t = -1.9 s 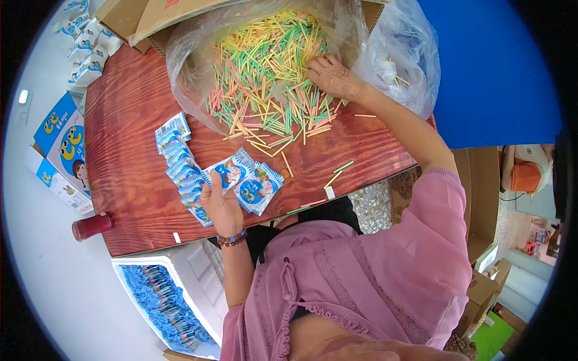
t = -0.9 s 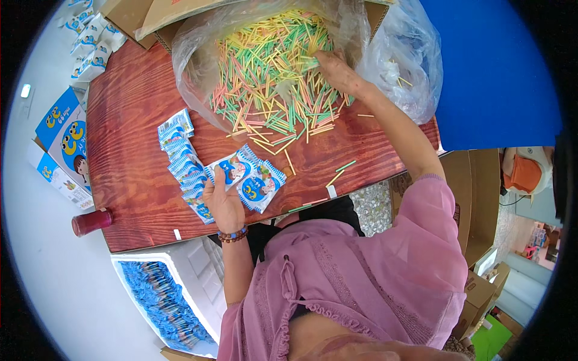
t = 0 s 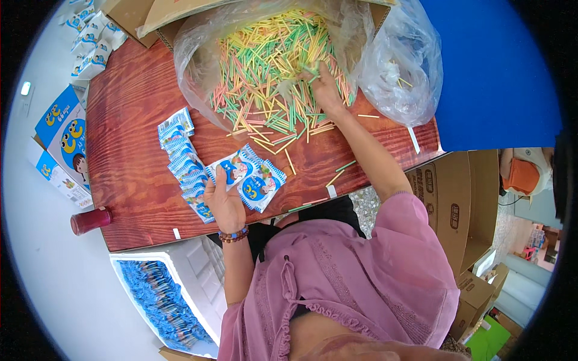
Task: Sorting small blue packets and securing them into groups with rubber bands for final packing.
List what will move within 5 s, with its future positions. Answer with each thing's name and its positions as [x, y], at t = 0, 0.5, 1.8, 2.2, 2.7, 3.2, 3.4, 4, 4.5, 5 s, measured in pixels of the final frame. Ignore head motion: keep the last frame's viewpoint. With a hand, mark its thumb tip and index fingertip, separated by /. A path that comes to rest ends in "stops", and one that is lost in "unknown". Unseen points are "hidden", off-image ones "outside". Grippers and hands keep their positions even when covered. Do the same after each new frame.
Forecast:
blue and white candy packet: [234, 168] [236, 167] [245, 130] [245, 127] [244, 125] [224, 124] [222, 125] [204, 163] [210, 208] [209, 208]
bunch of colorful candy sticks: [312, 71] [311, 73] [274, 95] [273, 108] [257, 110] hidden hidden hidden hidden hidden
left hand: [218, 170]/[222, 166] [220, 170]/[225, 166] [227, 136]/[238, 131] [232, 135]/[241, 128] [228, 130]/[236, 122] [212, 136]/[221, 121] [208, 139]/[218, 123] [208, 168]/[203, 157] [226, 212]/[205, 211] [223, 213]/[200, 209]
right hand: [306, 74]/[308, 65] [308, 74]/[305, 68] [296, 71]/[279, 77] [295, 91]/[283, 94] [261, 92]/[235, 84] [299, 75]/[289, 67] [291, 84]/[280, 68] [208, 154]/[206, 151] [204, 202]/[198, 191] [279, 169]/[278, 157]

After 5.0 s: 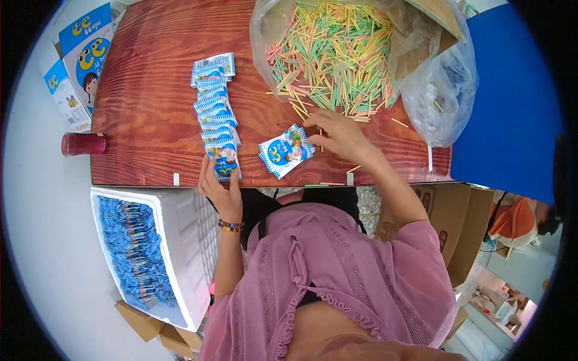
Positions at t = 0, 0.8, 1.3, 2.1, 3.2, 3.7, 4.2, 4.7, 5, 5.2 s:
blue and white candy packet: [285, 152] [286, 133] [286, 126] [279, 125] [269, 130] [272, 129] [276, 128] [279, 126] [289, 116] [286, 117]
bunch of colorful candy sticks: hidden hidden hidden hidden [358, 71] [364, 80] [366, 75] [369, 77] [353, 91] [339, 96]
left hand: [234, 170]/[213, 159] [279, 129]/[279, 126] [269, 120]/[275, 121] [259, 115]/[269, 122] [253, 122]/[260, 125] [254, 123]/[263, 124] [258, 123]/[265, 125] [260, 119]/[269, 121] [269, 111]/[280, 115] [268, 111]/[280, 114]
right hand: [310, 141]/[312, 129] [305, 124]/[304, 125] [315, 117]/[311, 115] [369, 90]/[359, 78] [356, 77]/[353, 71] [360, 79]/[356, 75] [364, 75]/[358, 74] [370, 71]/[359, 68] [355, 84]/[345, 78] [344, 90]/[337, 84]

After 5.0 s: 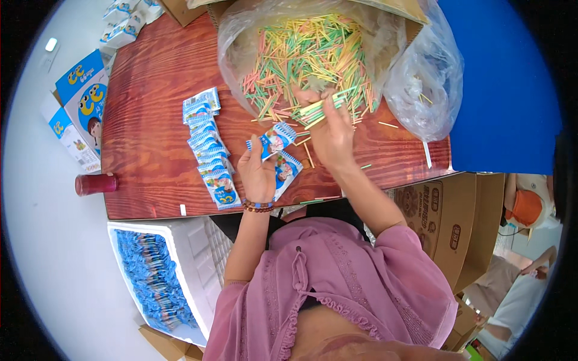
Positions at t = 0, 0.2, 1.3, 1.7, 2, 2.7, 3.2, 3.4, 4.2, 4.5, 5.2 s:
blue and white candy packet: [273, 141] [269, 143] [268, 143] [244, 145] [244, 149] [236, 161] [238, 141] [244, 141] [214, 172] [211, 169] [217, 183]
blue and white candy packet: [285, 172] [285, 172] [285, 172] [285, 172] [285, 172] [285, 172] [285, 172] [285, 172] [285, 172] [274, 174] [273, 166]
bunch of colorful candy sticks: [322, 107] [308, 116] [279, 126] [255, 129] [256, 133] hidden hidden hidden hidden hidden hidden
left hand: [253, 139]/[263, 141] [251, 139]/[263, 140] [252, 141]/[263, 137] [228, 149]/[241, 142] [226, 152]/[235, 146] [224, 157]/[236, 148] [219, 162]/[223, 148] [195, 188]/[194, 174] [235, 171]/[197, 171] [236, 168]/[190, 165] [233, 178]/[199, 170]
right hand: [323, 100]/[313, 96] [311, 109]/[304, 104] [281, 126]/[271, 108] [298, 131]/[298, 126] [290, 132]/[291, 128] [258, 150]/[252, 148] [261, 132]/[264, 131] [259, 131]/[263, 128] [259, 146]/[258, 143] [281, 164]/[284, 146] [286, 148]/[286, 144]

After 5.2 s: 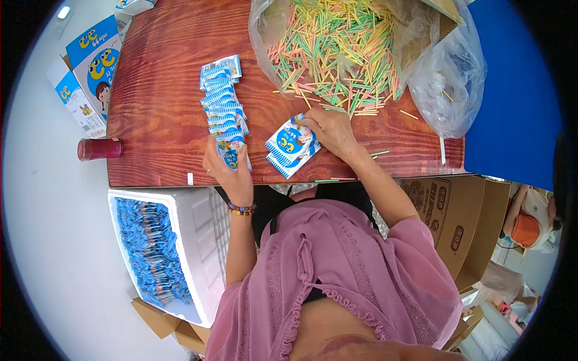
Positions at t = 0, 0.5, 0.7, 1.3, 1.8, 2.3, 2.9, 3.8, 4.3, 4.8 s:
blue and white candy packet: [291, 140] [296, 128] [292, 135] [290, 127] [287, 126] [291, 125] [281, 122] stops
bunch of colorful candy sticks: hidden hidden hidden hidden hidden hidden hidden [356, 78] [362, 70] [366, 66]
left hand: [248, 148]/[212, 137] [292, 127]/[284, 116] [283, 128]/[279, 122] [283, 121]/[285, 118] [272, 120]/[278, 123] [274, 117]/[288, 124] [263, 117]/[271, 117] stops
right hand: [307, 123]/[307, 119] [312, 115]/[309, 118] [309, 130]/[306, 126] [311, 119]/[310, 119] [316, 116]/[315, 119] [312, 138]/[303, 126] [371, 105]/[362, 79] [363, 86]/[356, 77] [361, 67]/[360, 64] [364, 65]/[359, 60]

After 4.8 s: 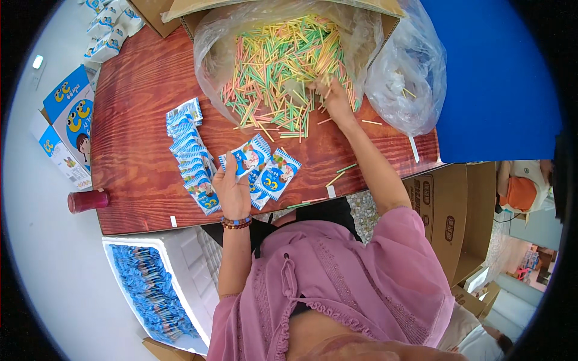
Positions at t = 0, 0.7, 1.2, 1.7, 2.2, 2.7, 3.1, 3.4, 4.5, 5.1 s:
blue and white candy packet: [247, 156] [246, 142] [243, 127] [221, 129] [215, 141] [226, 139] [217, 143] [215, 139] [197, 203] [198, 202]
blue and white candy packet: [277, 173] [277, 173] [277, 173] [277, 173] [277, 173] [277, 173] [277, 173] [277, 173] [277, 173] [306, 167]
bunch of colorful candy sticks: [322, 84] [285, 112] [259, 103] hidden hidden hidden hidden hidden hidden hidden
few yellow and pink candy sticks: hidden hidden hidden hidden [261, 113] [257, 100] [241, 110] hidden hidden hidden
left hand: [228, 157]/[237, 156] [233, 142]/[247, 137] [231, 127]/[242, 119] [211, 136]/[222, 123] [208, 142]/[216, 135] [219, 138]/[232, 128] [215, 139]/[228, 128] [212, 138]/[224, 126] [221, 206]/[192, 201] [219, 204]/[192, 198]
right hand: [319, 84]/[314, 80] [288, 106]/[274, 101] [258, 109]/[247, 89] [275, 103]/[275, 94] [271, 119]/[274, 116] [257, 102]/[254, 99] [243, 121]/[238, 120] [236, 122]/[232, 115] [210, 192]/[215, 184] [315, 153]/[316, 135]

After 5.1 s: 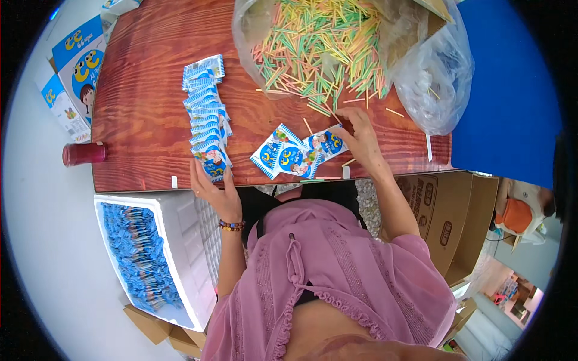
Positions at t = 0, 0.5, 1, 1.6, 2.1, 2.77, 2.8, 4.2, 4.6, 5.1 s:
blue and white candy packet: [326, 143] [326, 143] [309, 110] [309, 110] [307, 97] hidden hidden hidden hidden hidden
blue and white candy packet: [296, 162] [297, 162] [189, 152] [222, 140] [233, 135] [259, 121] stops
blue and white candy packet: [273, 150] [273, 150] [278, 161] [267, 132] [280, 131] stops
left hand: [228, 168]/[199, 159] [280, 157]/[271, 148] [171, 167]/[167, 161] [200, 153]/[198, 148] [210, 145]/[208, 140] [242, 122]/[242, 118] [244, 120]/[246, 117] [239, 112]/[248, 112] [240, 114]/[251, 113] [242, 118]/[251, 116]
right hand: [336, 130]/[340, 113] [336, 136]/[339, 128] [262, 160]/[260, 159] [273, 157]/[255, 137] [326, 100]/[331, 98] [276, 106]/[273, 106] [277, 105]/[275, 107] [332, 66]/[326, 60] [360, 51]/[352, 42] [357, 50]/[351, 41]

